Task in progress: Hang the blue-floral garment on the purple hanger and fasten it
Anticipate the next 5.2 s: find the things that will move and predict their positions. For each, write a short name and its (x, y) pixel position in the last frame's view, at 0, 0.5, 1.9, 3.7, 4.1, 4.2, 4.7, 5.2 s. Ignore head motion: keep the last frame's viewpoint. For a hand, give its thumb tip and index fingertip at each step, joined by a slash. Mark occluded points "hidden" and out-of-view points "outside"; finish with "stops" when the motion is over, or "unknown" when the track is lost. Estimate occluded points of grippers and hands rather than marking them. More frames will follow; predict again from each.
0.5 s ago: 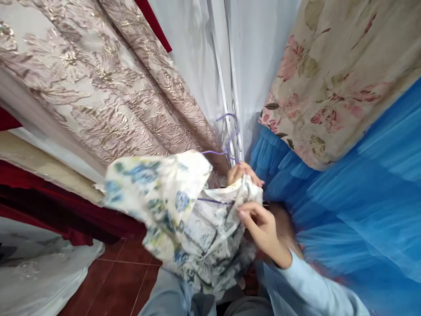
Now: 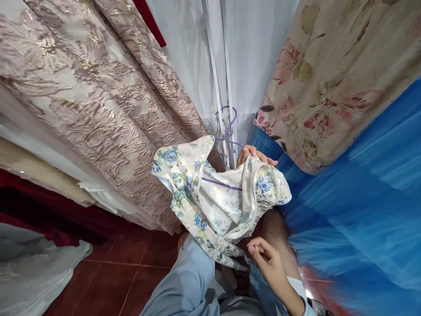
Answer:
blue-floral garment: (212, 203) (232, 194) (240, 184) (230, 183) (255, 198) (261, 203) (272, 245) (259, 200)
right hand: (249, 247)/(248, 253) (230, 221)/(232, 216) (238, 229)/(239, 237) (228, 222)/(231, 230) (228, 223)/(232, 203) (229, 225)/(229, 209) (281, 233)/(295, 244) (284, 146)/(288, 151)

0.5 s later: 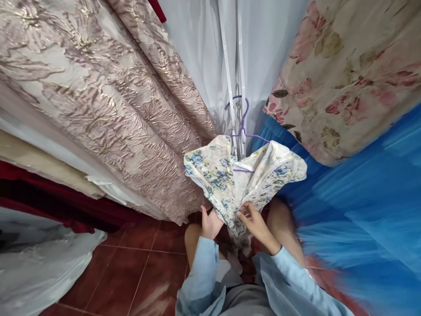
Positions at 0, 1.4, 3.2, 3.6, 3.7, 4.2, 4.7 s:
blue-floral garment: (240, 186) (248, 176) (238, 175) (265, 190) (271, 196) (286, 239) (273, 193)
right hand: (238, 213)/(240, 208) (246, 221)/(247, 229) (236, 214)/(240, 221) (236, 215)/(240, 195) (238, 217)/(238, 201) (298, 228)/(312, 239) (302, 135)/(306, 140)

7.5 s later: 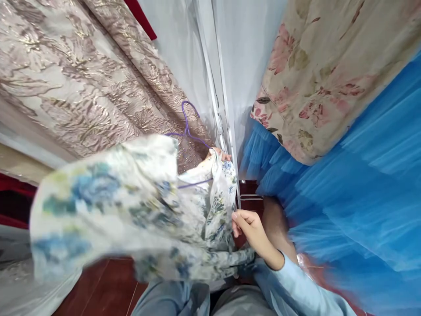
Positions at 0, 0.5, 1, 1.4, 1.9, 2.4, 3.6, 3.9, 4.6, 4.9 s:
blue-floral garment: (158, 211) (216, 199) (217, 183) (221, 181) (223, 180) (224, 177) (217, 180) (218, 179) (228, 181) (241, 214)
right hand: (232, 215)/(235, 236) (244, 230)/(246, 243) (229, 207)/(232, 205) (230, 210)/(230, 212) (234, 218)/(235, 223) (225, 217)/(229, 224) (219, 156)/(221, 162) (217, 156)/(221, 162) (224, 207)/(226, 199) (231, 208)/(232, 209)

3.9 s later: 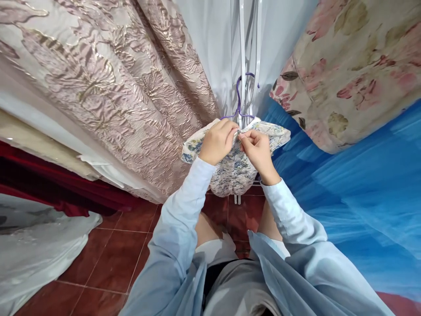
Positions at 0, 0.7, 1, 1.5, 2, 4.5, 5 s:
blue-floral garment: (236, 160) (239, 164) (252, 197) (273, 195) (251, 173) (235, 182) (247, 166)
purple hanger: (238, 114) (238, 114) (238, 114) (238, 114) (238, 114) hidden (261, 119)
left hand: (238, 128)/(238, 132) (200, 154)/(210, 158) (253, 178)/(253, 178) (243, 189)/(238, 192) (206, 176)/(208, 178) unknown
right hand: (237, 134)/(240, 142) (232, 190)/(233, 182) (241, 191)/(241, 192) (307, 153)/(306, 161) (269, 131)/(272, 133) (249, 210)/(249, 216) (235, 197)/(237, 194)

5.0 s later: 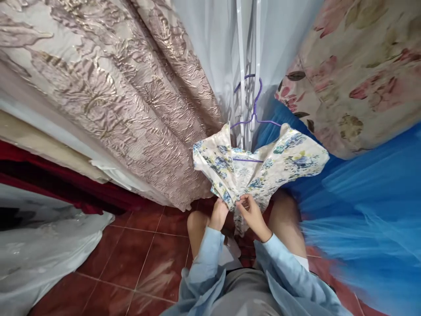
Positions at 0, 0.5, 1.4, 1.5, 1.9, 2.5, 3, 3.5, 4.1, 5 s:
blue-floral garment: (250, 171) (251, 169) (255, 166) (256, 166) (248, 168) (254, 173) (247, 155) (273, 176) (285, 195) (271, 170)
left hand: (225, 195)/(229, 190) (231, 197)/(232, 193) (248, 218)/(249, 220) (252, 218)/(252, 220) (257, 216)/(254, 220) (252, 147)/(252, 147) (170, 131)/(179, 134) (236, 163)/(240, 168) (287, 207)/(279, 212) (229, 189)/(226, 192)
right hand: (237, 204)/(240, 200) (240, 203)/(244, 207) (248, 209)/(250, 219) (250, 195)/(252, 206) (246, 139)/(244, 151) (255, 148)/(254, 156) (248, 188)/(249, 195) (244, 198)/(246, 184) (271, 222)/(265, 222) (300, 111)/(298, 114)

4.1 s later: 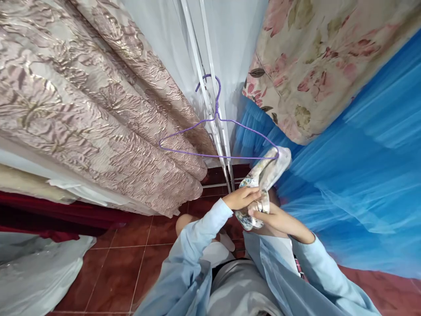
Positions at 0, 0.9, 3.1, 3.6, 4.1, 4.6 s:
blue-floral garment: (260, 184) (244, 163) (155, 217) (213, 174) (211, 166) (213, 162)
purple hanger: (217, 130) (217, 130) hidden hidden (207, 121) (207, 121)
left hand: (263, 195)/(258, 201) (207, 187)/(205, 191) unknown
right hand: (249, 212)/(246, 212) (263, 105)/(262, 108) (226, 193)/(222, 184) (234, 216)/(231, 214) (222, 195)/(224, 193) (222, 197)/(224, 200)

